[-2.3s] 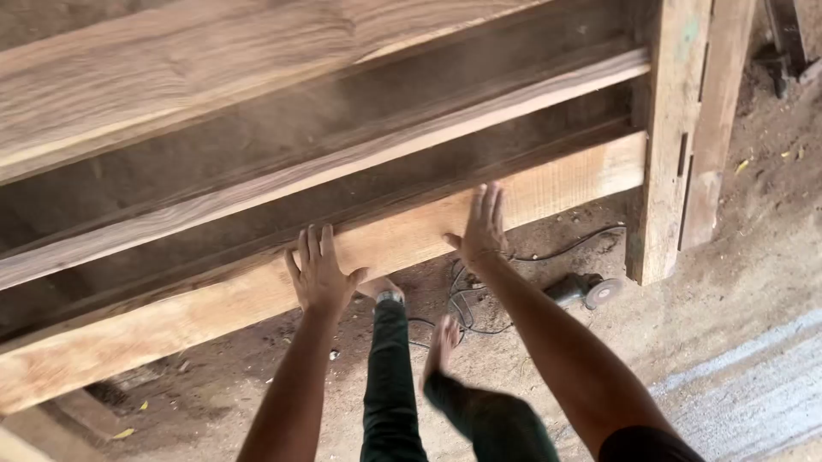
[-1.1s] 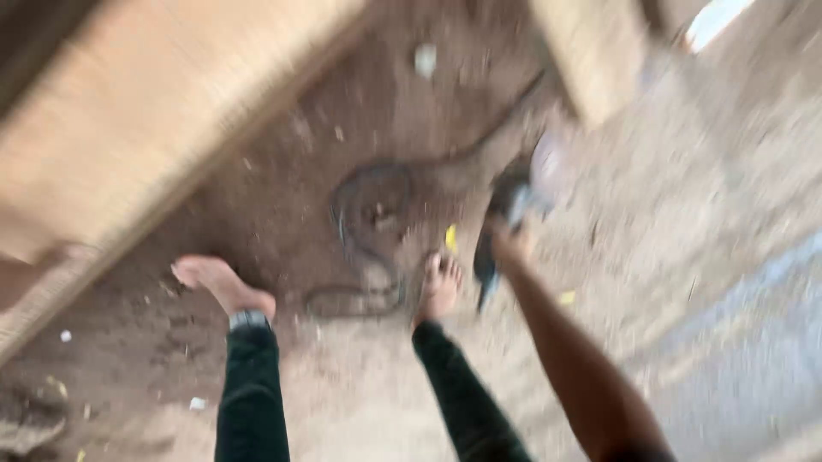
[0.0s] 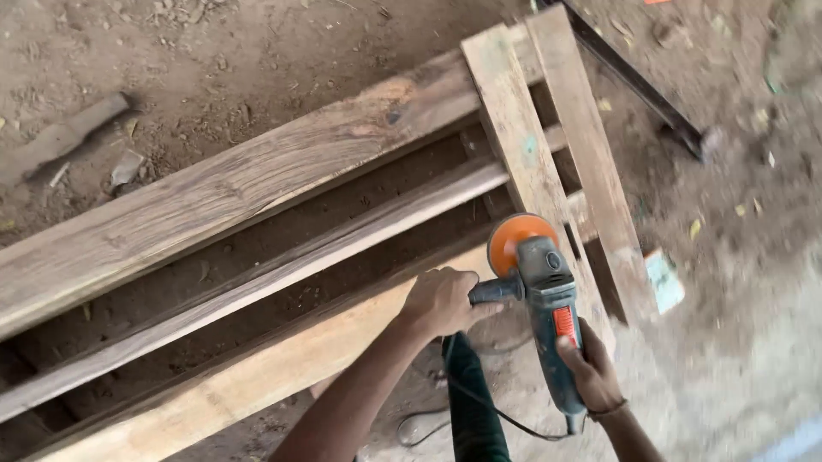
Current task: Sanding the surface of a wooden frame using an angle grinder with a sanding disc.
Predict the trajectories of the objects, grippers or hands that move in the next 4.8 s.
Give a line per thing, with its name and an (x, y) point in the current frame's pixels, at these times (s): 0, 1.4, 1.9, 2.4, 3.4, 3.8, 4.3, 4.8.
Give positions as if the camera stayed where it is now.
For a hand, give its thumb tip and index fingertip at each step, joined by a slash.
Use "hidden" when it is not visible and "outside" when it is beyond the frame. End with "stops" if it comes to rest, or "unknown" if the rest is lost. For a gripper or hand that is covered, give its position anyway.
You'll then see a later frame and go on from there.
angle grinder with orange sanding disc: (550, 295) (534, 54) (551, 77) (554, 172) (547, 184) (551, 205) (567, 213) (596, 195)
left hand: (497, 312)/(470, 303) (482, 81)/(453, 97) (498, 105)/(465, 124) (511, 189)/(480, 205) (481, 213)/(446, 224) (482, 228)/(448, 228) (487, 232)/(454, 226) (495, 206)/(461, 208)
right hand: (555, 341)/(559, 315) (528, 123)/(534, 105) (539, 148)/(548, 127) (543, 242)/(551, 227) (529, 261)/(530, 245) (520, 283)/(521, 263) (526, 286)/(528, 271) (526, 265)/(529, 249)

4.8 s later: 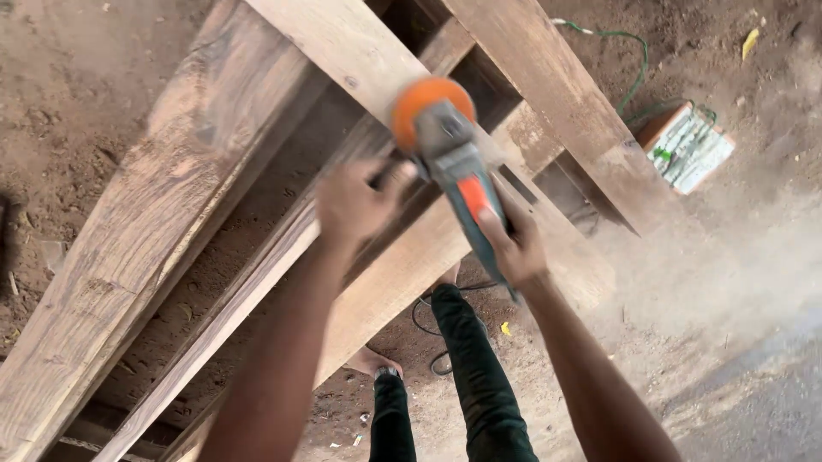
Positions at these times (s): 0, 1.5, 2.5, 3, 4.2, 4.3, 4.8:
angle grinder with orange sanding disc: (460, 168) (480, 234) (508, 231) (589, 311) (585, 303) (550, 300) (567, 302)
left hand: (417, 175)/(397, 183) (447, 231)/(423, 232) (476, 225)/(449, 223) (574, 291)/(542, 287) (571, 293)/(546, 276) (534, 288)/(513, 274) (559, 275)/(544, 263)
right hand: (486, 213)/(493, 180) (499, 275)/(509, 246) (522, 274)/(531, 250) (585, 344)/(586, 328) (582, 344)/(578, 322) (553, 341)/(554, 315) (553, 334)/(549, 312)

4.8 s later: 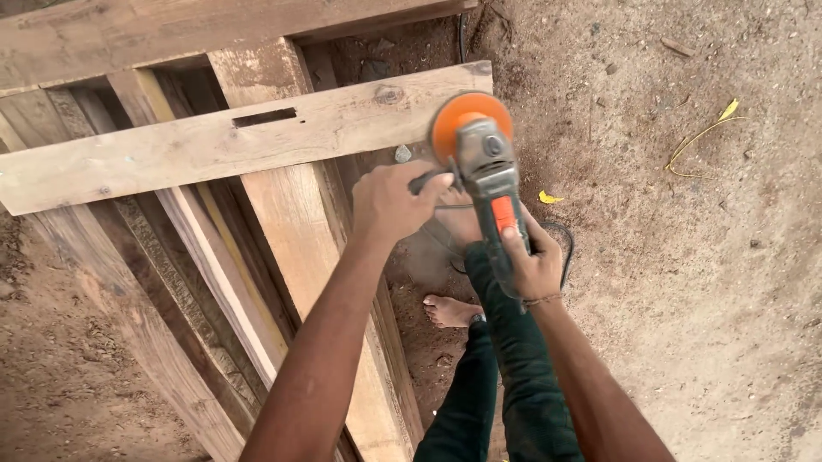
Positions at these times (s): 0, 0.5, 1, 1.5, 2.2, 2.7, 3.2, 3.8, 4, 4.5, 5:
angle grinder with orange sanding disc: (493, 187) (486, 172) (351, 194) (527, 201) (327, 223) (323, 207) (331, 265) (331, 248) (322, 227) (408, 234) (432, 341)
left hand: (438, 177)/(429, 173) (437, 156)/(422, 148) (306, 200)/(300, 195) (473, 198)/(460, 205) (298, 253)/(308, 254) (295, 238)/(305, 241) (299, 297)/(303, 293) (301, 280)/(303, 277) (291, 259)/(296, 257) (367, 264)/(374, 275) (398, 371)/(400, 366)
right hand: (498, 233)/(509, 204) (486, 217)/(497, 190) (374, 233)/(393, 198) (545, 241)/(552, 219) (364, 250)/(379, 210) (352, 237)/(376, 197) (365, 286)/(379, 243) (364, 277)/(381, 232) (351, 254)/(372, 211) (443, 262)/(461, 222) (463, 356)/(466, 314)

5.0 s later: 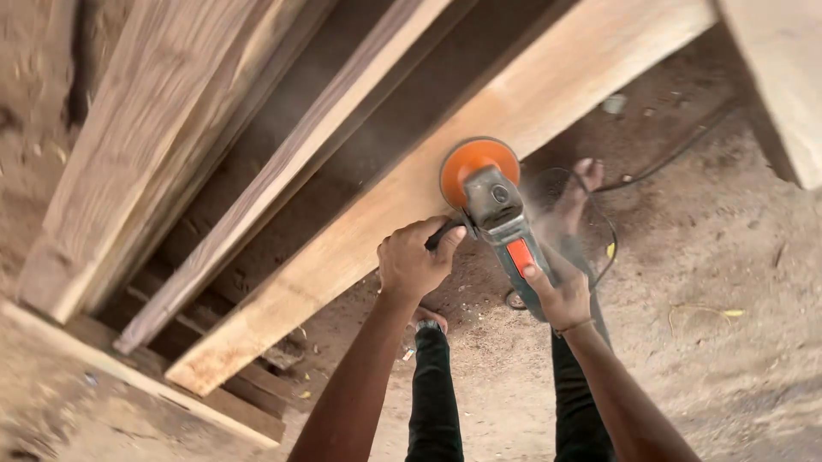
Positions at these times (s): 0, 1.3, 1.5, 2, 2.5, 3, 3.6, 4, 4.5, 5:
angle grinder with orange sanding disc: (506, 231) (448, 220) (388, 267) (439, 264) (551, 191) (371, 296) (256, 335) (306, 315) (428, 228) (448, 232)
left hand: (462, 228)/(450, 225) (403, 231)/(397, 231) (349, 281)/(348, 278) (396, 279)/(395, 270) (493, 199)/(480, 201) (330, 311)/(330, 306) (233, 357)/(239, 350) (278, 344)/(287, 333) (390, 262)/(399, 260) (395, 248)/(397, 253)
right hand: (524, 265)/(532, 234) (479, 262)/(496, 227) (416, 297)/(432, 266) (475, 296)/(492, 262) (581, 235)/(580, 221) (393, 322)/(409, 291) (271, 365)/(307, 341) (330, 339)/(364, 315) (471, 254)/(501, 230) (483, 265)/(498, 240)

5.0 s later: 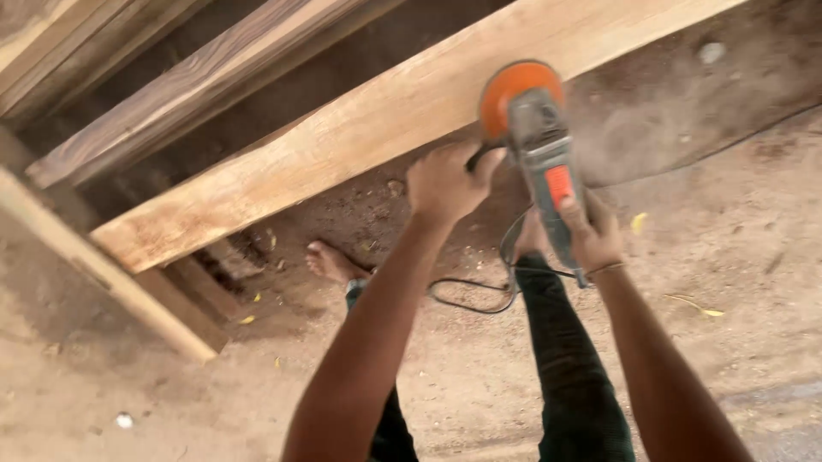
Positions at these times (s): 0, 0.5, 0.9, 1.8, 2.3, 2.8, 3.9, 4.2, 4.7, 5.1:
angle grinder with orange sanding disc: (547, 158) (322, 243) (242, 237) (453, 177) (292, 191) (266, 170) (258, 146) (339, 165) (268, 177) (317, 186)
left hand: (503, 151)/(483, 161) (275, 255)/(276, 249) (227, 253)/(236, 250) (395, 187)/(395, 181) (253, 215)/(264, 209) (231, 200)/(256, 197) (234, 180)/(258, 177) (286, 203)/(306, 195) (247, 212)/(264, 208) (282, 221)/(305, 219)
right hand: (567, 203)/(567, 188) (348, 274)/(366, 258) (271, 266)/(301, 231) (489, 212)/(497, 204) (324, 215)/(349, 187) (295, 192)/(323, 169) (282, 164)/(312, 143) (383, 181)/(413, 162) (294, 192)/(321, 168) (354, 201)/(378, 178)

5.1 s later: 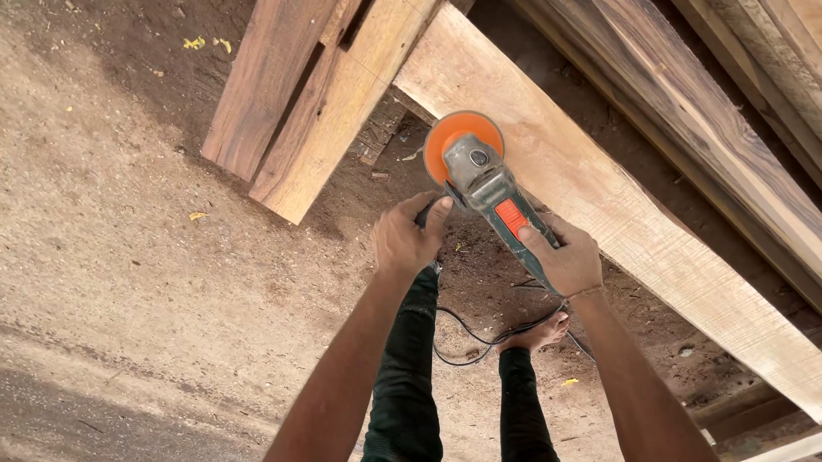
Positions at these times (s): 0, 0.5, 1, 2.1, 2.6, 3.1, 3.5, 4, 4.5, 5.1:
angle grinder with orange sanding disc: (492, 191) (563, 264) (509, 197) (538, 209) (565, 235) (515, 144) (607, 237) (673, 305) (582, 274) (632, 285)
left hand: (451, 198)/(441, 203) (531, 258)/(516, 257) (475, 201)/(463, 196) (506, 203)/(489, 195) (529, 224)/(517, 215) (485, 151)/(465, 151) (575, 229)/(561, 227) (661, 291)/(629, 290) (578, 259)/(556, 250) (617, 269)/(604, 262)
right hand: (522, 232)/(529, 222) (577, 304)/(576, 297) (529, 247)/(530, 241) (551, 253)/(553, 236) (572, 282)/(577, 264) (540, 203)/(549, 182) (612, 287)/(615, 271) (667, 347)/(654, 336) (575, 309)/(560, 296) (622, 323)/(613, 318)

